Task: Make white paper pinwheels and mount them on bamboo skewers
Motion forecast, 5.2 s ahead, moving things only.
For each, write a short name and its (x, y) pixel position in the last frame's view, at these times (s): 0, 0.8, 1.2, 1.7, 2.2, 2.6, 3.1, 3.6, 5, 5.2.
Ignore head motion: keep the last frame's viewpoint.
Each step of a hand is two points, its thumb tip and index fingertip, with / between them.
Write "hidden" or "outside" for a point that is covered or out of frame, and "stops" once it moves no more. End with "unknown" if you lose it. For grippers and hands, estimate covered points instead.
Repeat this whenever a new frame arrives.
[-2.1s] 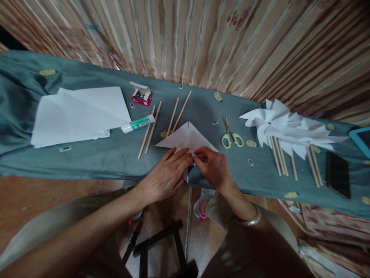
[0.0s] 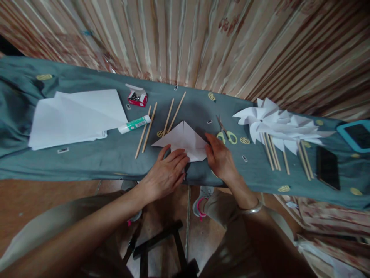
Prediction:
white paper pinwheel: (184, 146) (192, 152) stops
left hand: (185, 173)/(191, 160) (184, 172)/(189, 161) (183, 170)/(188, 162) (184, 175)/(188, 163) (185, 176)/(188, 163) (184, 176)/(188, 163) (184, 176)/(189, 163) (184, 176)/(189, 161) (190, 178)/(197, 156) (190, 179)/(197, 156)
right hand: (208, 145)/(204, 134) (209, 168)/(208, 154) (216, 175)/(208, 162) (207, 177)/(200, 172) (200, 162)/(197, 158) (197, 157)/(196, 149) (197, 155)/(197, 148) (197, 155)/(196, 149) (205, 157)/(200, 150) (210, 152)/(207, 142)

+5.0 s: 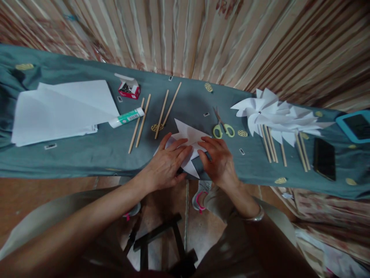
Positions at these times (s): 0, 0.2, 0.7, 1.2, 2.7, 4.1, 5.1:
white paper pinwheel: (188, 148) (189, 147) (188, 147) (185, 149) (182, 154) (179, 153) (179, 152)
left hand: (185, 173)/(193, 150) (186, 174)/(192, 150) (184, 174)/(190, 152) (172, 167)/(178, 141) (175, 163)/(181, 158) (174, 170)/(182, 163) (174, 168)/(182, 157)
right hand: (200, 151)/(195, 144) (206, 145)/(202, 136) (198, 135)/(197, 127) (205, 141)/(204, 134) (194, 177)/(186, 169) (187, 156)/(185, 150) (187, 155)/(185, 148)

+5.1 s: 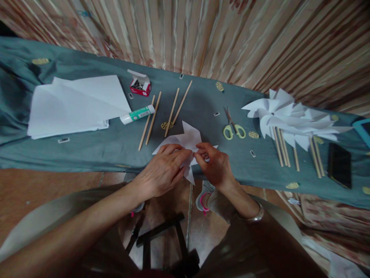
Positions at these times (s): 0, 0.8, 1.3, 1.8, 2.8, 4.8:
left hand: (185, 167)/(192, 155) (185, 163)/(194, 145) (186, 161)/(192, 143) (187, 158)/(194, 142) (185, 146)/(190, 132) (182, 177)/(185, 166)
right hand: (196, 154)/(195, 147) (195, 153)/(194, 149) (195, 153)/(195, 149) (199, 164)/(188, 154) (207, 141)/(202, 131) (136, 86)/(140, 88)

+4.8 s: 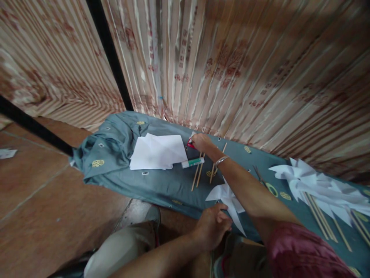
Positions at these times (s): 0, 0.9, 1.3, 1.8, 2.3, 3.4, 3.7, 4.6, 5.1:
white paper pinwheel: (228, 198) (228, 198) (228, 198) (228, 198) (228, 198) (231, 193) (230, 187) (227, 176) (235, 172)
small metal thumbtack: hidden hidden (215, 164) (240, 217) (257, 230) hidden hidden hidden (252, 180)
left hand: (231, 223)/(232, 213) (231, 223)/(231, 214) (224, 188)/(217, 185) (247, 217)/(240, 220) (265, 230)/(261, 234) (226, 196)/(220, 189) (232, 192)/(223, 183) (227, 175)/(230, 175) (244, 179)/(239, 174)
right hand: (194, 141)/(194, 141) (197, 138)/(195, 142) (216, 162)/(214, 165) (243, 217)/(239, 219) (255, 234)/(256, 230) (242, 189)/(240, 189) (245, 186)/(243, 186) (244, 183)/(241, 182) (253, 181)/(252, 181)

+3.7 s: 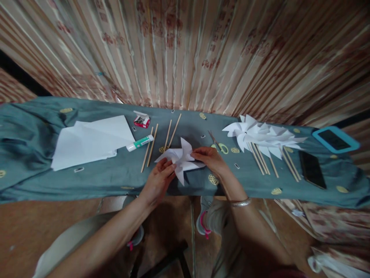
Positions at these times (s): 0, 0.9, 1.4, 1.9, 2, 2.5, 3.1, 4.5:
white paper pinwheel: (182, 159) (179, 150) (181, 143) (182, 143) (184, 144) stops
small metal thumbtack: hidden hidden (194, 146) (185, 146) (186, 146) (186, 146) (185, 147) (184, 148)
left hand: (176, 164)/(170, 158) (175, 149)/(179, 148) (182, 148)/(180, 145) (184, 150)/(182, 145) stops
right hand: (191, 155)/(191, 155) (190, 152)/(189, 152) (195, 147)/(194, 148) (189, 147)/(185, 148) stops

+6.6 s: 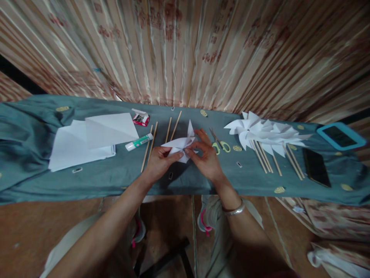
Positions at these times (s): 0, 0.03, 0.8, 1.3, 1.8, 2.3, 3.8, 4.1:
left hand: (185, 154)/(185, 153) (185, 154)/(184, 153) (183, 155)/(182, 152) (182, 155)/(181, 153) (181, 155)/(180, 153) (182, 155)/(181, 152) (177, 151)/(176, 151) (177, 152)/(176, 149)
right hand: (186, 150)/(186, 150) (186, 150)/(186, 150) (184, 150)/(192, 131) unknown

